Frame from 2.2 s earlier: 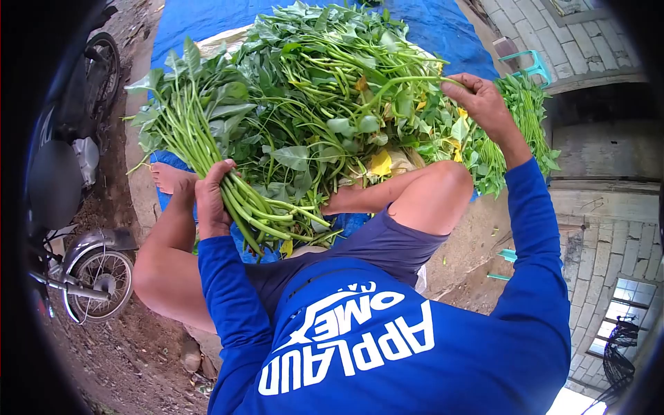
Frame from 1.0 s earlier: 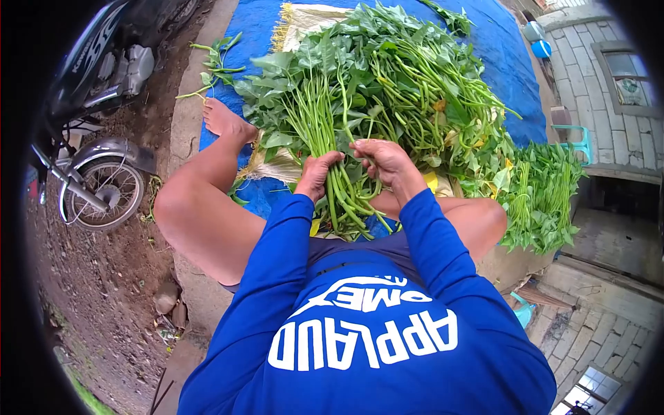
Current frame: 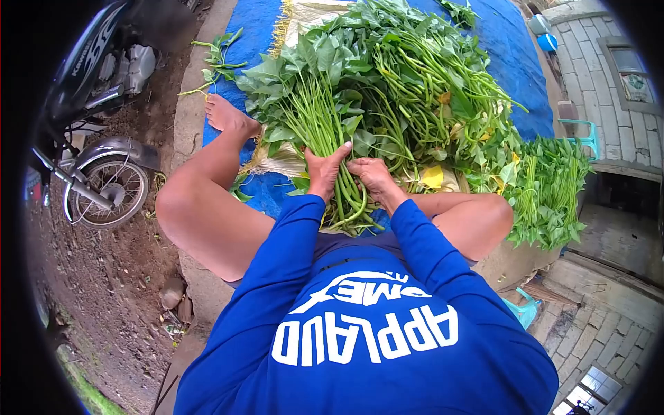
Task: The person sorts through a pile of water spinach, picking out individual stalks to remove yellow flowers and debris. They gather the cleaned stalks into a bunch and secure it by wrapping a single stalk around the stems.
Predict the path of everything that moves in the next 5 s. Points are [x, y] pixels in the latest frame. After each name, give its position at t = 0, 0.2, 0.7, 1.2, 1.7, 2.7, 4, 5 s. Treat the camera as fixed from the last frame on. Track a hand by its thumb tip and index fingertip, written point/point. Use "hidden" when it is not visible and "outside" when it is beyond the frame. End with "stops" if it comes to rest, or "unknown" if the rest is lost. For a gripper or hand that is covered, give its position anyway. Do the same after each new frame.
bunch of water spinach: [322, 127] [322, 131] [305, 111] [294, 99] [277, 89] [259, 93] [284, 94] [303, 124]
long curved water spinach stalk: hidden hidden hidden hidden hidden [380, 137] [511, 22] [328, 144]
left hand: [342, 144]/[325, 139] [342, 148]/[341, 152] [332, 128]/[331, 131] [324, 124]/[325, 126] [301, 106]/[303, 109] [287, 108]/[289, 112] [307, 118]/[310, 124] [322, 139]/[322, 139]
right hand: [346, 163]/[346, 167] [340, 165]/[339, 166] [429, 161]/[424, 163] [371, 176]/[367, 179] [386, 221]/[387, 218] [396, 135]/[398, 131] [524, 60]/[512, 45] [335, 155]/[335, 149]

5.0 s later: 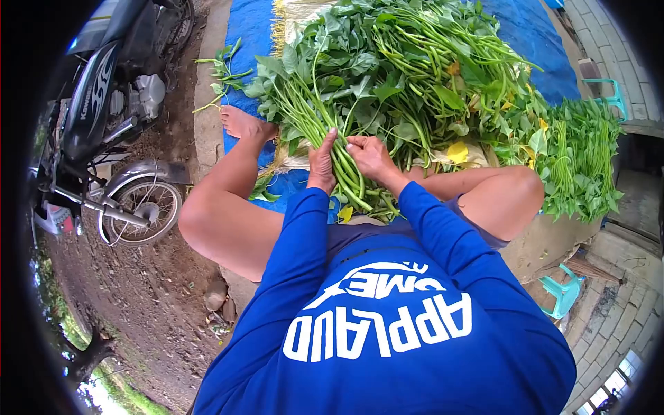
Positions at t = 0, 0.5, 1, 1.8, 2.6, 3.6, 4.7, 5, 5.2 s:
bunch of water spinach: [311, 119] [315, 114] [306, 94] [305, 84] [309, 87] [288, 83] [277, 84] [257, 89] [247, 92]
long curved water spinach stalk: [340, 135] [330, 124] [325, 64] [343, 35] [339, 56] hidden hidden hidden hidden
left hand: [333, 132]/[334, 131] [338, 132]/[340, 135] [329, 126]/[336, 127] [329, 123]/[338, 119] [329, 123]/[339, 123] [321, 111]/[329, 112] [301, 105]/[309, 104] [288, 105]/[292, 107] [278, 108]/[284, 111]
right hand: [349, 146]/[349, 139] [337, 149]/[338, 145] [386, 24]/[381, 21] [374, 24]/[370, 20] [506, 37]/[514, 30] [462, 89]/[457, 79] [578, 205]/[585, 202] [424, 119]/[423, 120] [413, 124]/[416, 121]

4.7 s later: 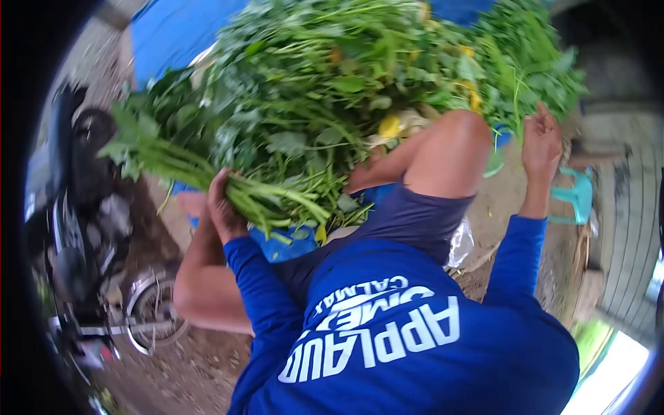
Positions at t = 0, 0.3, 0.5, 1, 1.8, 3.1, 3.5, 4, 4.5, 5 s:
bunch of water spinach: [192, 168] [179, 183] [173, 189] [171, 187] [188, 181] [181, 171] [167, 160] [180, 147] [157, 168] [160, 171]
water spinach stalk: hidden hidden [313, 115] [285, 108] [218, 61] hidden hidden hidden hidden hidden
left hand: [219, 173]/[226, 168] [208, 181]/[213, 180] [202, 188]/[209, 186] [203, 184]/[209, 182] [216, 178]/[223, 176] [198, 185]/[212, 172] [204, 185]/[207, 156] [220, 159]/[218, 148] [187, 165]/[194, 160] [195, 160]/[195, 157]
right hand: [528, 111]/[535, 104] [334, 117]/[337, 118] [331, 126]/[334, 122] [322, 120]/[319, 110] [282, 100]/[276, 84] [332, 118]/[324, 112] [320, 177]/[301, 166] [318, 218]/[309, 200] [324, 232]/[322, 211] [301, 208]/[290, 185]

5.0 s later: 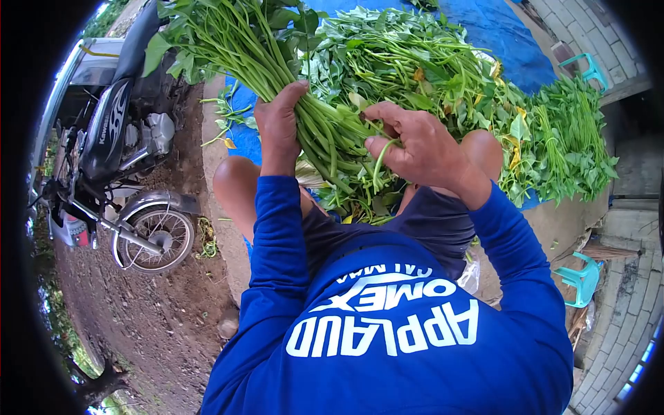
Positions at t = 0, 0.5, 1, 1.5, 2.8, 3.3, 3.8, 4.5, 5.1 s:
bunch of water spinach: [268, 75] [253, 71] [219, 11] [435, 33] [381, 172] [392, 181] [394, 191] [387, 194] [408, 186]
left hand: [301, 82]/[300, 81] [291, 81]/[284, 77] [234, 43]/[233, 45] [325, 11]/outside [367, 195]/[357, 154] [398, 154]/[369, 174] [379, 174]/[386, 177] [390, 193]/[379, 198] [379, 193]/[379, 202]
right hand: [377, 141]/[373, 124] [364, 149]/[375, 149] [533, 122]/[517, 119] [467, 219]/[466, 215] [382, 203]/[380, 170] [402, 209]/[390, 185] [395, 205]/[392, 168] [400, 213]/[397, 202] [398, 214]/[397, 203]

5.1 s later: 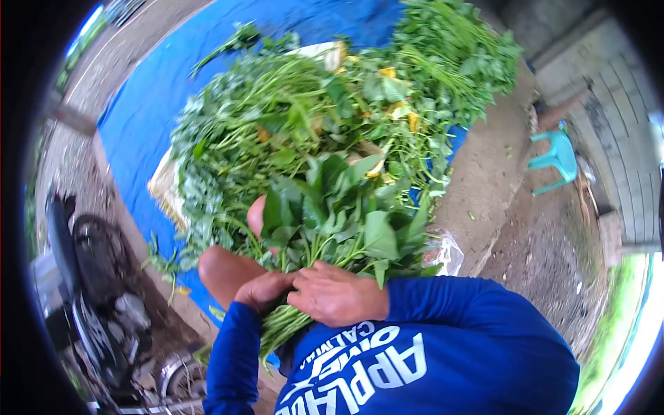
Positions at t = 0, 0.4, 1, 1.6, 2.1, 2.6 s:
bunch of water spinach: [311, 265] [303, 257] [269, 266] [271, 278] [300, 298] [306, 301]
small bunch of water spinach: hidden hidden hidden [257, 243] [275, 254] [273, 268]
left hand: [297, 281]/[306, 284] [278, 275]/[284, 272] [255, 257]/[250, 250] [261, 263]/[260, 245] [266, 271]/[264, 251] [278, 291]/[261, 269]
right hand: [310, 310]/[303, 301] [294, 305]/[293, 295] [282, 289]/[254, 276] [292, 293]/[273, 290] [171, 226]/[168, 220] [292, 269]/[267, 258]

